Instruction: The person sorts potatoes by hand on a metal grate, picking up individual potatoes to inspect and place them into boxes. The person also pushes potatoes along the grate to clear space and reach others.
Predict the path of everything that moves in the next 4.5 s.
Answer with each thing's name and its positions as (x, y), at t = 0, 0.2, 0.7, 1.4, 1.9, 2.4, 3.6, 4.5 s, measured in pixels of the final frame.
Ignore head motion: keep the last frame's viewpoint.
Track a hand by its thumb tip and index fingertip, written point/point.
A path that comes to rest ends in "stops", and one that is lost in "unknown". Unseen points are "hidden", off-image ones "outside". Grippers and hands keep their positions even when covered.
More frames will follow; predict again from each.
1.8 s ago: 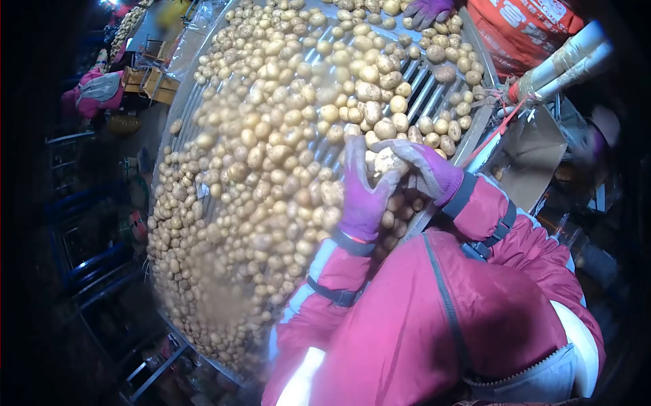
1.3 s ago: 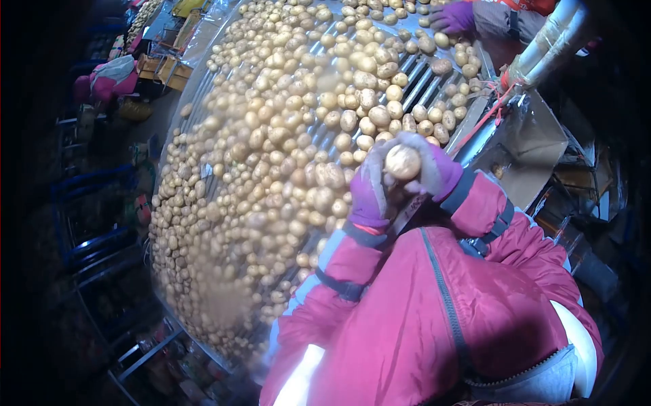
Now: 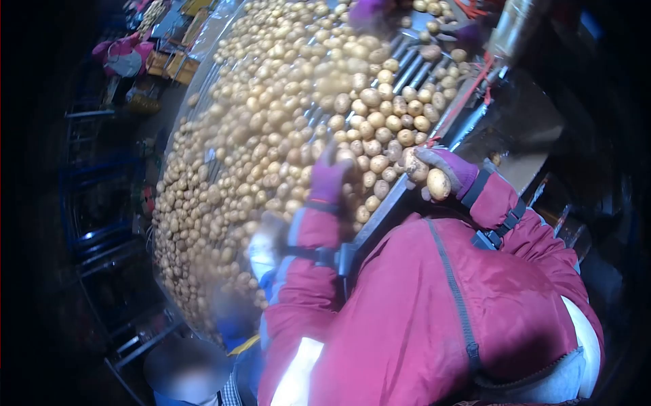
blemished potato: (415, 164) (442, 170) (574, 203) hidden hidden hidden hidden hidden
smooth oval potato: (438, 184) (462, 193) (567, 230) hidden hidden hidden hidden hidden
round potato: (346, 159) (378, 156) (536, 156) hidden hidden hidden hidden hidden
left hand: (352, 162)/(343, 141) (356, 142)/(380, 136) (545, 137)/(542, 141) (400, 115)/(394, 98) (350, 151)/(327, 132) (324, 86)/(319, 77) (350, 57)/(348, 40) (380, 123)/(376, 102)
right hand: (419, 148)/(405, 166) (450, 160)/(431, 165) (582, 209)/(571, 201) (580, 204)/(570, 191) (406, 109)/(397, 110) (366, 99)/(363, 95) (382, 79)/(382, 71) (384, 85)/(382, 81)

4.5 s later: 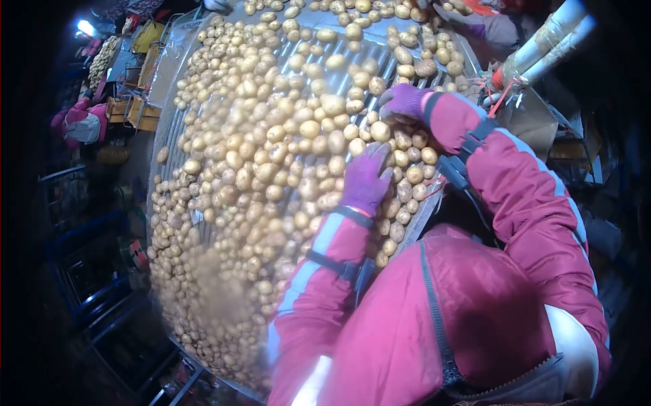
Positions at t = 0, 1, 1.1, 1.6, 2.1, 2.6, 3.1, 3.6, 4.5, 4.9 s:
pale scuffed potato: hidden hidden hidden hidden hidden (338, 240) (342, 238) (367, 231) (388, 223) (469, 220)
long knobbly potato: hidden hidden hidden hidden hidden hidden hidden hidden (277, 205) (429, 199)
left hand: (391, 169)/(381, 144) (345, 190)/(319, 167) (349, 206)/(328, 187) (291, 243)/(269, 237) (357, 223)/(333, 209) (344, 241)/(322, 228) (354, 247)/(331, 224) (296, 250)/(277, 243) (259, 216)/(255, 199) (362, 198)/(344, 174)
right hand: (384, 119)/(379, 112) (548, 155)/(539, 144) (547, 158)/(534, 149) (421, 205)/(409, 203) (373, 200)/(365, 203) (380, 191)/(370, 199) (348, 221)/(345, 234) (347, 223)/(351, 229) (362, 202)/(354, 211) (455, 196)/(428, 183)

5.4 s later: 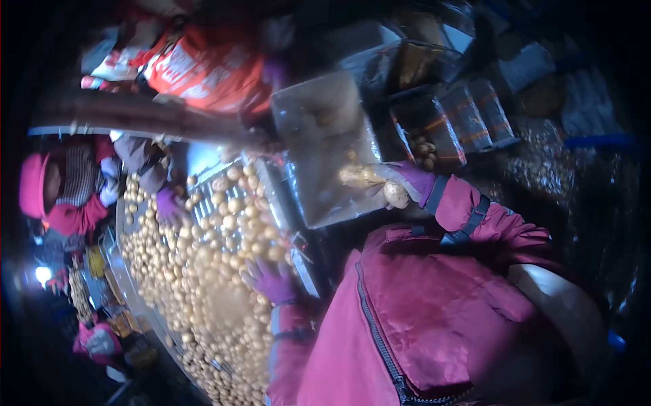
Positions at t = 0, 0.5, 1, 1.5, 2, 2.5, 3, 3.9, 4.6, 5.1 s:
pale scuffed potato: (396, 194) (465, 167) (463, 178) (490, 156) (475, 155) (423, 162) (356, 152) hidden hidden hidden
long knobbly potato: (360, 176) (448, 138) (448, 150) (483, 128) hidden hidden hidden hidden hidden hidden
yellow oval potato: hidden hidden hidden hidden hidden hidden hidden hidden (196, 253) (215, 287)
left hand: (283, 262)/(256, 256) (282, 261)/(256, 257) (280, 260)/(256, 257) (281, 259)/(255, 254) (282, 258)/(256, 255) (280, 261)/(255, 258) (277, 266)/(255, 262) (208, 311)/(198, 314) (188, 297)/(179, 297) (204, 291)/(197, 283)
right hand: (379, 164)/(367, 174) (461, 141)/(454, 134) (457, 155)/(454, 148) (492, 130)/(488, 128) (474, 126)/(457, 135) (412, 143)/(402, 154) (361, 131)/(353, 133) (197, 260)/(190, 248) (182, 251)/(190, 252) (196, 284)/(210, 290)

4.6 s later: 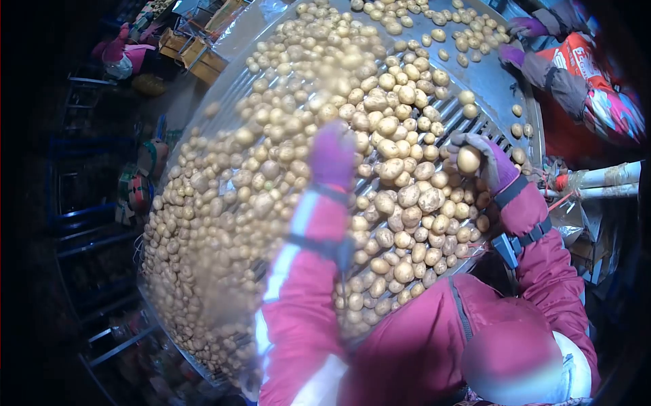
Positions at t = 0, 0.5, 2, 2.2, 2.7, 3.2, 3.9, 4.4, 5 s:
yellow oval potato: (468, 159) (445, 203) hidden hidden hidden hidden hidden hidden hidden
tan potato: hidden hidden hidden hidden (494, 262) (539, 286) (567, 280) hidden hidden
left hand: (357, 138)/(345, 121) (426, 185)/(415, 161) (309, 122)/(300, 109) (351, 143)/(343, 129) (468, 248)/(458, 222) (459, 251)/(462, 225) (458, 249)/(462, 224) (459, 245)/(461, 222) (412, 255)/(395, 235)
right hand: (466, 138)/(452, 140) (438, 173)/(419, 187) (485, 232)/(475, 225) (472, 229)/(460, 221) (502, 248)/(482, 241) (546, 285)/(535, 279) (568, 284)/(569, 272) (592, 252)/(588, 245) (483, 281)/(466, 273)

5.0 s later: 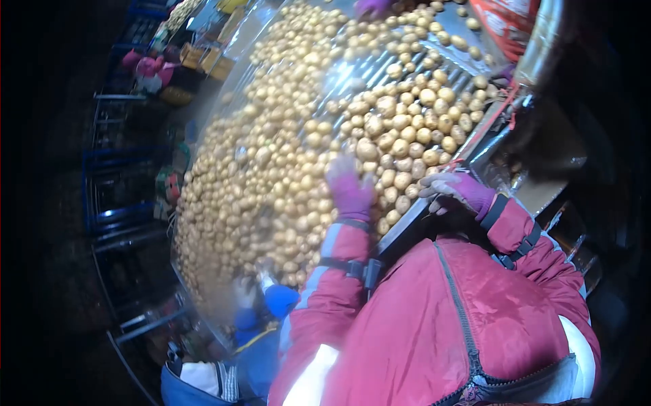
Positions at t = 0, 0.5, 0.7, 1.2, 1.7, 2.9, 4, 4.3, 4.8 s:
left hand: (372, 174)/(350, 154) (364, 158)/(339, 145) (373, 159)/(350, 137) (340, 168)/(318, 152) (361, 155)/(339, 139) (292, 168)/(280, 164) (389, 158)/(391, 157) (394, 162)/(394, 156) (411, 143)/(415, 136)
right hand: (436, 184)/(423, 184) (376, 180)/(372, 178) (396, 146)/(390, 140) (363, 217)/(358, 213) (363, 184)/(359, 178) (387, 145)/(382, 148) (422, 160)/(416, 162) (430, 156)/(421, 166) (443, 171)/(430, 173)

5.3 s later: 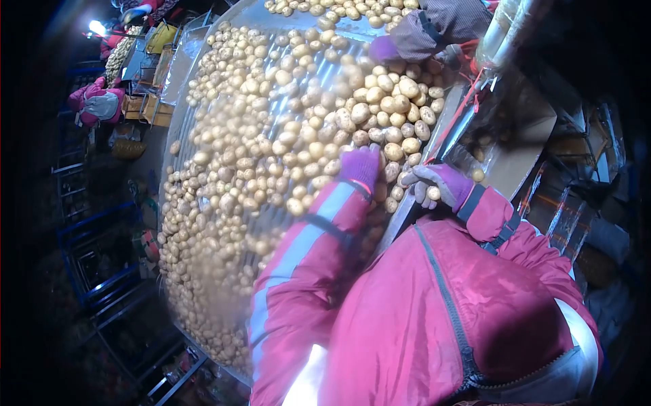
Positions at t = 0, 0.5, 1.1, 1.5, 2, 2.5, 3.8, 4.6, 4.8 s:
handful of small potatoes: (433, 193) (418, 190) (397, 180) (396, 168) (405, 170) hidden (394, 171) (400, 166) (397, 165)
left hand: (371, 157)/(371, 155) (398, 182)/(388, 157) (370, 180)/(355, 152) (339, 110)/(339, 104) (345, 93)/(340, 87) (381, 166)/(375, 147) (318, 122)/(312, 111) (328, 106)/(320, 99) (346, 143)/(345, 126)
right hand: (419, 166)/(409, 184) (403, 161)/(389, 175) (381, 161)/(371, 173) (383, 148)/(374, 163) (394, 147)/(384, 160) (384, 149)/(370, 151) (380, 153)/(375, 173) (390, 139)/(375, 158) (385, 137)/(369, 156)

